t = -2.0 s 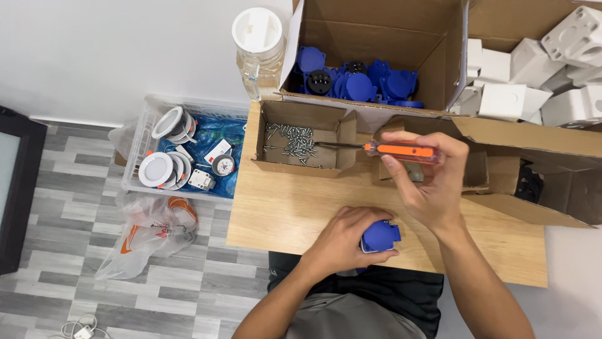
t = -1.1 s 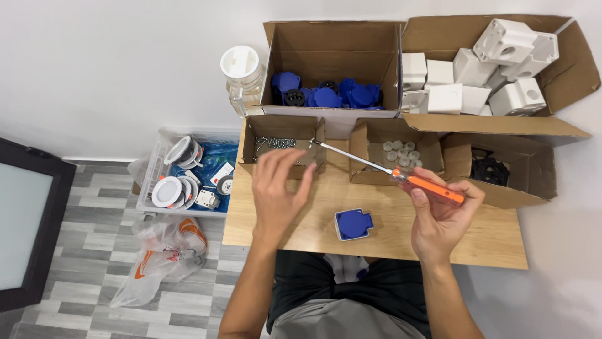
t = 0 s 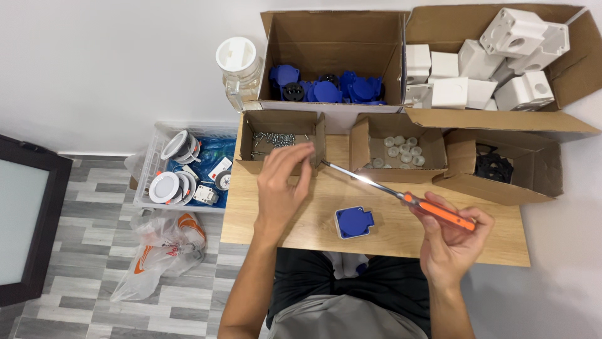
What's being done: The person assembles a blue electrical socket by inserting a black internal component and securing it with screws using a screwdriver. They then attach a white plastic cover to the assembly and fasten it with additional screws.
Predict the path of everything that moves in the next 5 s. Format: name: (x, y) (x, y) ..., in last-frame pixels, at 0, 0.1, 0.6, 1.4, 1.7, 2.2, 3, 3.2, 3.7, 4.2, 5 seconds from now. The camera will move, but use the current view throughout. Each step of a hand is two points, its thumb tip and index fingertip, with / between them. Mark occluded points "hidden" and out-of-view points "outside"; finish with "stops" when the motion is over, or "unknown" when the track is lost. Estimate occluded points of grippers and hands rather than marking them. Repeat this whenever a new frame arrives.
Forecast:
orange-handled screwdriver: (410, 200) (417, 211) (434, 246) (428, 245) (428, 247) (430, 249) (448, 242) (459, 248) (475, 243) (415, 220) (411, 217)
small silver screw: (322, 162) (326, 172) (342, 229) (332, 224) (332, 224) (332, 225) (342, 242) (358, 255) (373, 229) hidden hidden
left hand: (309, 159)/(313, 149) (315, 175)/(321, 167) (332, 221)/(334, 220) (325, 225)/(329, 224) (326, 223)/(328, 223) (327, 223)/(329, 223) (342, 246)/(342, 242) (358, 261)/(356, 260) (355, 242)/(355, 237) (370, 216)/(379, 214) (380, 231)/(379, 222)
right hand: (429, 217)/(461, 214) (437, 228)/(469, 224) (463, 255)/(490, 245) (455, 259)/(484, 247) (455, 261)/(486, 252) (456, 265)/(487, 254) (478, 250)/(514, 222) (491, 261)/(536, 221) (485, 253)/(481, 222) (419, 236)/(438, 203) (367, 228)/(397, 182)

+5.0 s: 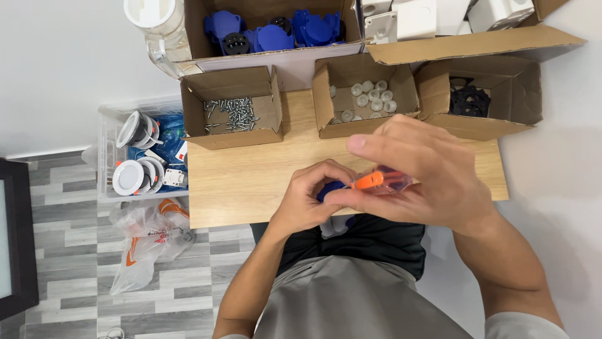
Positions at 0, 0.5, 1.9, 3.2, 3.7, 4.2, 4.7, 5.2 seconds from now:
orange-handled screwdriver: (378, 181) (375, 179) (385, 174) (366, 190) (377, 185) (366, 192) (373, 182) (369, 200)
left hand: (352, 196)/(351, 186) (356, 194)/(351, 187) (346, 187)/(354, 180) (345, 187)/(354, 178) stops
right hand: (332, 200)/(356, 143) (388, 198)/(362, 152) (349, 185)/(361, 134) (328, 198)/(354, 158) (363, 204)/(360, 157) (321, 208)/(349, 159) (360, 206)/(355, 147) (325, 204)/(347, 169)

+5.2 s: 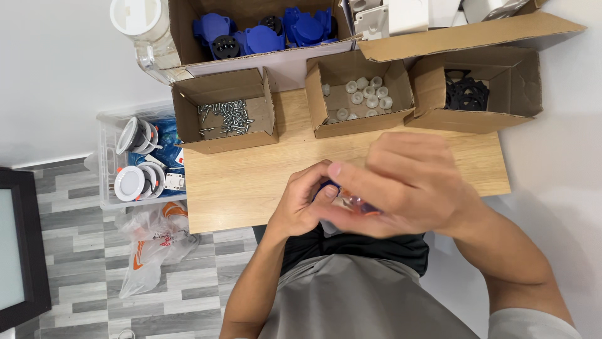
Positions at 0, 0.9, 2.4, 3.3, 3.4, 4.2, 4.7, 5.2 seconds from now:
orange-handled screwdriver: (357, 202) (357, 198) (429, 183) (264, 115) (282, 114) (400, 196) (391, 209) (384, 212)
blue socket with white base: (329, 187) (333, 185) (319, 194) (313, 187) (324, 195) stops
small silver screw: hidden hidden hidden hidden (230, 108) (299, 196) (279, 196) (280, 196)
left hand: (334, 187)/(340, 184) (333, 186)/(345, 178) (299, 186)/(349, 169) (357, 199)/(355, 179) (337, 196)/(347, 181) (297, 200)/(305, 190) (273, 196)/(285, 190) (277, 197)/(288, 192)
right hand: (314, 208)/(334, 172) (312, 198)/(330, 169) (465, 215)/(461, 158) (263, 120)/(255, 101) (280, 123)/(286, 102) (429, 203)/(463, 190) (419, 219)/(447, 208) (410, 226)/(435, 219)

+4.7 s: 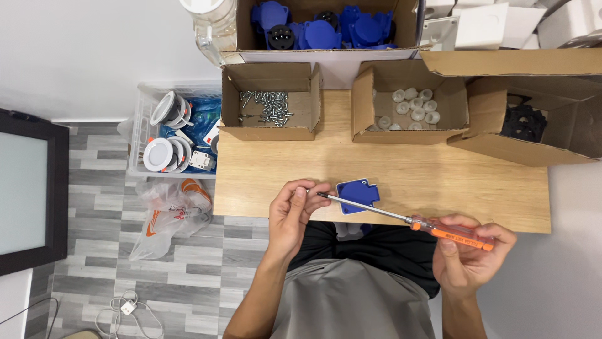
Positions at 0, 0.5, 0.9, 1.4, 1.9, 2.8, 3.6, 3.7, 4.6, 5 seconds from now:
orange-handled screwdriver: (419, 224) (413, 227) (443, 246) (363, 267) (303, 258) (315, 196) (335, 165) (335, 176) (347, 164) (353, 190)
small silver screw: (309, 191) (309, 192) (329, 218) hidden hidden (353, 196) (359, 200) stops
left hand: (302, 191)/(315, 187) (306, 193)/(317, 189) (325, 218)/(335, 214) (358, 281)/(347, 251) (318, 271)/(303, 240) (330, 202)/(300, 171) (374, 172)/(316, 156) (366, 172)/(322, 161) (384, 181)/(355, 130) (335, 177)/(344, 164)
right hand: (448, 240)/(480, 235) (438, 246)/(467, 243) (465, 263)/(512, 256) (349, 283)/(361, 255) (341, 251)/(356, 205) (349, 216)/(358, 175) stops

